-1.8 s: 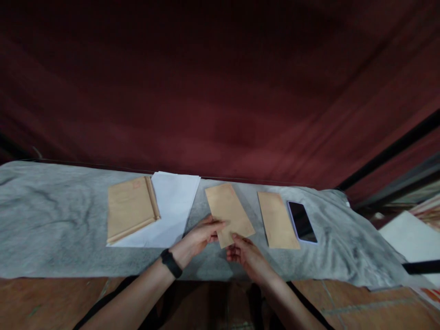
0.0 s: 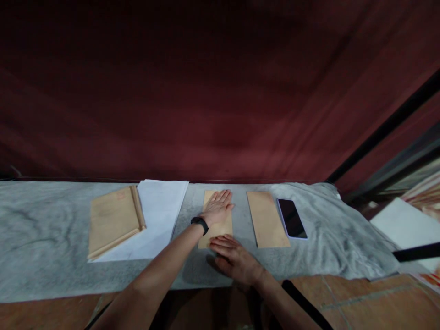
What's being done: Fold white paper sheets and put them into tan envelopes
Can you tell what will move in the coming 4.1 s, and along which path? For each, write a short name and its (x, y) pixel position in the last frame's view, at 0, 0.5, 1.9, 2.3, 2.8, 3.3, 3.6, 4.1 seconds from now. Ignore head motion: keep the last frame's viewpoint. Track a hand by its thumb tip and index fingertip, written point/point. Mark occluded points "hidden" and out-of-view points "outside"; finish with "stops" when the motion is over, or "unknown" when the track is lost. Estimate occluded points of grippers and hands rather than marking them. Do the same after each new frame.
left hand: (232, 207)/(232, 196) (231, 231)/(233, 215) (228, 281)/(232, 251) (222, 280)/(230, 251) (228, 282)/(230, 252) (222, 278)/(228, 251) (217, 263)/(225, 250) (205, 236)/(209, 223)
right hand: (214, 262)/(207, 249) (229, 234)/(223, 251) (226, 229)/(227, 214) (225, 229)/(226, 213) (222, 226)/(222, 211) (219, 211)/(221, 198) (224, 246)/(220, 229) (232, 242)/(228, 237)

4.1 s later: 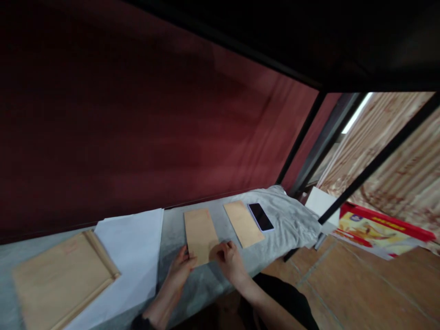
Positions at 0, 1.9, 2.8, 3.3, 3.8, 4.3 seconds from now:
tan envelope: (201, 236) (244, 223) stops
white paper sheet: (131, 258) (131, 258) (131, 258) (137, 256) (185, 247) (204, 246)
left hand: (196, 256)/(196, 244) (216, 252)/(216, 251) (157, 261)/(155, 261) (157, 256)/(158, 256) (206, 252)/(208, 254) (198, 253)/(193, 238)
right hand: (220, 254)/(216, 251) (255, 239)/(255, 244) (208, 253)/(208, 255) (206, 253)/(206, 254) (209, 236)/(204, 240) (223, 236)/(221, 227)

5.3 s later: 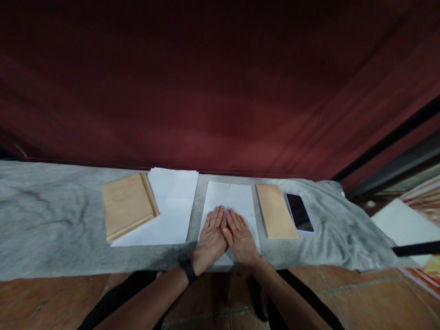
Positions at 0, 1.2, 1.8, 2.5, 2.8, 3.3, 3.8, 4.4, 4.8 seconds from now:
left hand: (224, 230)/(228, 213) (222, 239)/(222, 220) (226, 218)/(228, 202) (217, 198)/(215, 187) (221, 208)/(221, 195) (212, 224)/(209, 210) (208, 217)/(204, 208) (208, 223)/(205, 212) (202, 222)/(205, 212)
right hand: (225, 231)/(226, 213) (233, 241)/(236, 222) (235, 218)/(235, 205) (235, 200)/(240, 190) (236, 209)/(239, 197) (242, 229)/(243, 213) (245, 228)/(243, 215) (250, 226)/(242, 216) (255, 226)/(244, 217)

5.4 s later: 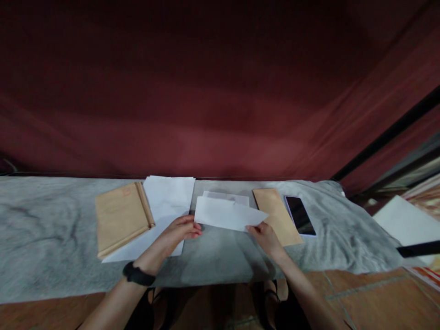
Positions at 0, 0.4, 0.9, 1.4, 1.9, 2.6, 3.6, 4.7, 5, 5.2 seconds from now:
left hand: (201, 226)/(200, 223) (204, 224)/(198, 233) (201, 232)/(198, 236) (225, 229)/(228, 213) (222, 221)/(222, 207) (216, 220)/(215, 204) (215, 216)/(210, 202) (217, 226)/(213, 210) (212, 221)/(208, 207) (211, 211)/(211, 199)
right hand: (249, 227)/(246, 226) (251, 226)/(253, 214) (252, 228)/(254, 212) (235, 224)/(234, 211) (229, 219)/(230, 207) (234, 218)/(239, 205) (232, 216)/(240, 203) (233, 232)/(240, 215) (235, 233)/(244, 215) (235, 232)/(243, 216)

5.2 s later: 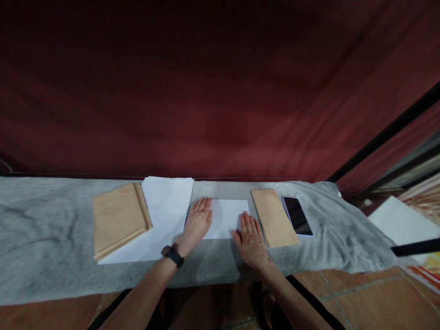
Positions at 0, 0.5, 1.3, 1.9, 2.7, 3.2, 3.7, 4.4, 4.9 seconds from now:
white paper sheet: (224, 219) (222, 221) (220, 214) (221, 222) (221, 225) (221, 223) (221, 225) (228, 211) (220, 219)
left hand: (209, 211)/(210, 200) (213, 209)/(211, 202) (205, 214)/(202, 214) (219, 223)/(224, 219) (233, 218)/(238, 209) (218, 216)/(222, 211) (202, 238)/(210, 229) (207, 215)/(206, 199) (198, 211)/(203, 195)
right hand: (233, 233)/(241, 216) (236, 234)/(239, 218) (247, 232)/(236, 212) (246, 244)/(226, 231) (244, 248)/(225, 236) (246, 243)/(230, 229) (244, 238)/(229, 229) (247, 214)/(246, 210) (238, 235)/(234, 239)

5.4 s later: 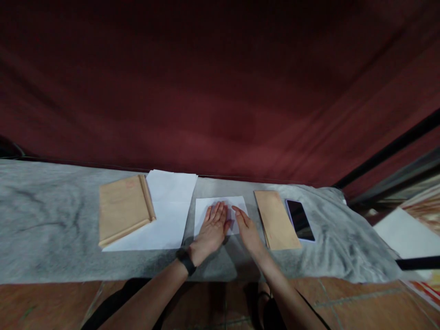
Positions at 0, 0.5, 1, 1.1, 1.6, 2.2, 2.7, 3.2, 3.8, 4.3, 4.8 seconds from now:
white paper sheet: (221, 216) (222, 216) (222, 217) (222, 216) (221, 217) (221, 216) (221, 216) (228, 208) (227, 227) (228, 215) (231, 214)
left hand: (226, 222)/(227, 208) (219, 220)/(220, 205) (210, 216)/(206, 201) (210, 217)/(206, 201) (226, 238)/(230, 220) (220, 236)/(214, 215) (221, 236)/(214, 215) (194, 197)/(194, 184) (226, 229)/(232, 224) (207, 201)/(218, 207) (217, 219)/(219, 211)
right hand: (236, 214)/(230, 209) (224, 215)/(225, 203) (237, 215)/(244, 204) (239, 216)/(246, 205) (227, 221)/(228, 208) (244, 216)/(247, 207) (243, 214)/(244, 217) (243, 230)/(234, 224) (254, 252)/(234, 236) unknown

